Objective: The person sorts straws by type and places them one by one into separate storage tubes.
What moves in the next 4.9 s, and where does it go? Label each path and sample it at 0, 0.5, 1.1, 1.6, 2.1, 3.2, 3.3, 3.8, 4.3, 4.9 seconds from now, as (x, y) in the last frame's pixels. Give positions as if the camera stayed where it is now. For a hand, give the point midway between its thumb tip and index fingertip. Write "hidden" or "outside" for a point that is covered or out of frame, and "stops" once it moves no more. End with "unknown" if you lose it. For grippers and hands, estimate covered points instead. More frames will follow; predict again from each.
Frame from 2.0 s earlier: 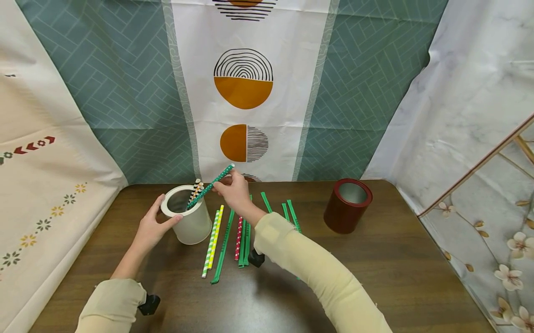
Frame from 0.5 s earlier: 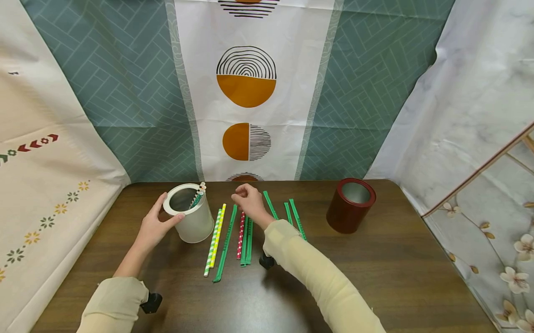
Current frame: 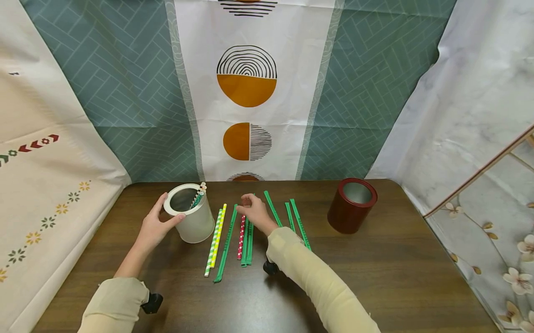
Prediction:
red polka-dot paper straw: (243, 229) (243, 229) (241, 237) (241, 241) (242, 240) (244, 241) (244, 241) (244, 236) (245, 218) (233, 195)
right hand: (235, 203) (232, 216) (232, 219) (234, 223) (235, 225) (237, 230) (237, 230) (238, 223) (244, 204) (236, 179)

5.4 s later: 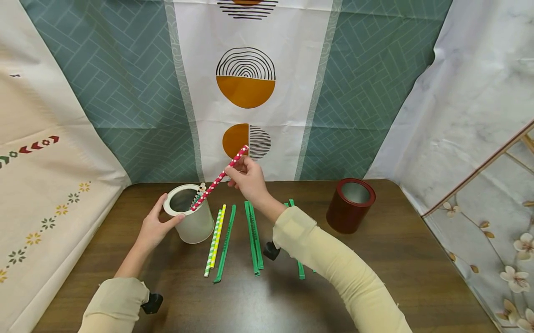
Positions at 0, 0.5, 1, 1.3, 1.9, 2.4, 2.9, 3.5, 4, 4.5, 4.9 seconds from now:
red polka-dot paper straw: (219, 179) (211, 186) (206, 191) (204, 194) (197, 199) stops
yellow paper straw: (219, 236) (219, 236) (219, 236) (219, 236) (219, 236) (219, 236) (219, 236) (219, 235) (223, 237) (226, 240) (230, 239)
green wrapped straw: (226, 243) (226, 243) (226, 243) (226, 243) (226, 243) (226, 243) (226, 243) (226, 243) (227, 248) (232, 247) (243, 248)
right hand: (225, 168) (214, 179) (208, 186) (204, 190) (209, 200) (211, 212) (210, 229) (211, 237) (214, 238) (222, 239) (227, 235)

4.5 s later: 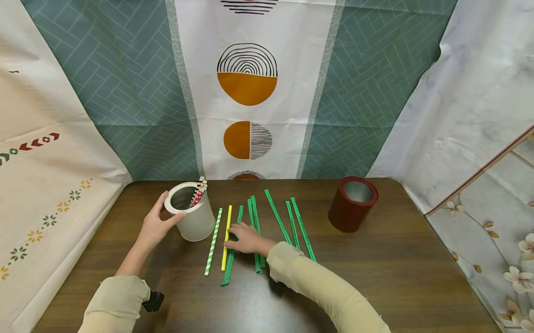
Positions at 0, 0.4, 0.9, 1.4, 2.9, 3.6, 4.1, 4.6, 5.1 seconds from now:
yellow paper straw: (227, 238) (231, 238) (235, 238) (230, 238) (230, 248) (231, 246) (231, 248) (231, 247) (226, 233)
green wrapped straw: (233, 247) (244, 248) (252, 248) stops
right hand: (223, 237) (228, 233) (227, 220) (223, 224) (224, 238) (224, 236) (225, 237) (225, 237) (223, 219)

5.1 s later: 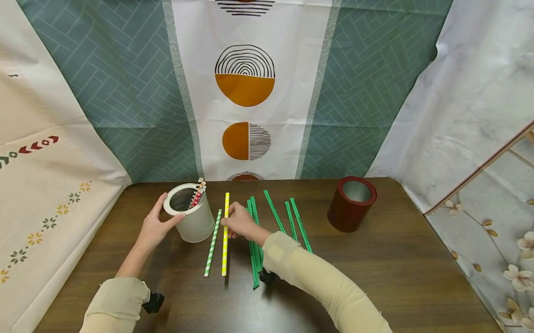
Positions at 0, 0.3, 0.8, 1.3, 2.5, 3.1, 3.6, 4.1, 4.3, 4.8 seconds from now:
yellow paper straw: (225, 234) (222, 214) (219, 182) (218, 181) (198, 196) stops
right hand: (222, 220) (220, 198) (223, 172) (221, 172) (207, 186) (217, 204) (217, 219) (213, 229) (211, 233) (211, 237)

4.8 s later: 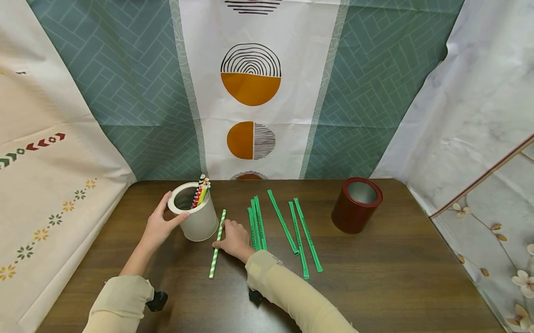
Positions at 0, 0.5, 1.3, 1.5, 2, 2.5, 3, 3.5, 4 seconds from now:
green and white striped paper straw: (218, 243) (228, 252) (232, 248) (233, 249) (236, 245) (231, 225) (223, 189) (215, 178) (208, 187)
right hand: (214, 236) (221, 243) (227, 237) (227, 238) (228, 234) (228, 214) (225, 179) (215, 173) (207, 186)

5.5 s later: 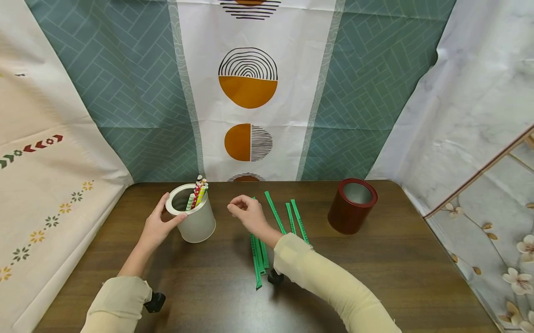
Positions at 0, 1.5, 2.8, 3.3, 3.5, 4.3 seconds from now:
left hand: (172, 203) (168, 218) (227, 238) (237, 236) (239, 233) (245, 222)
right hand: (226, 207) (313, 211) (367, 194) stops

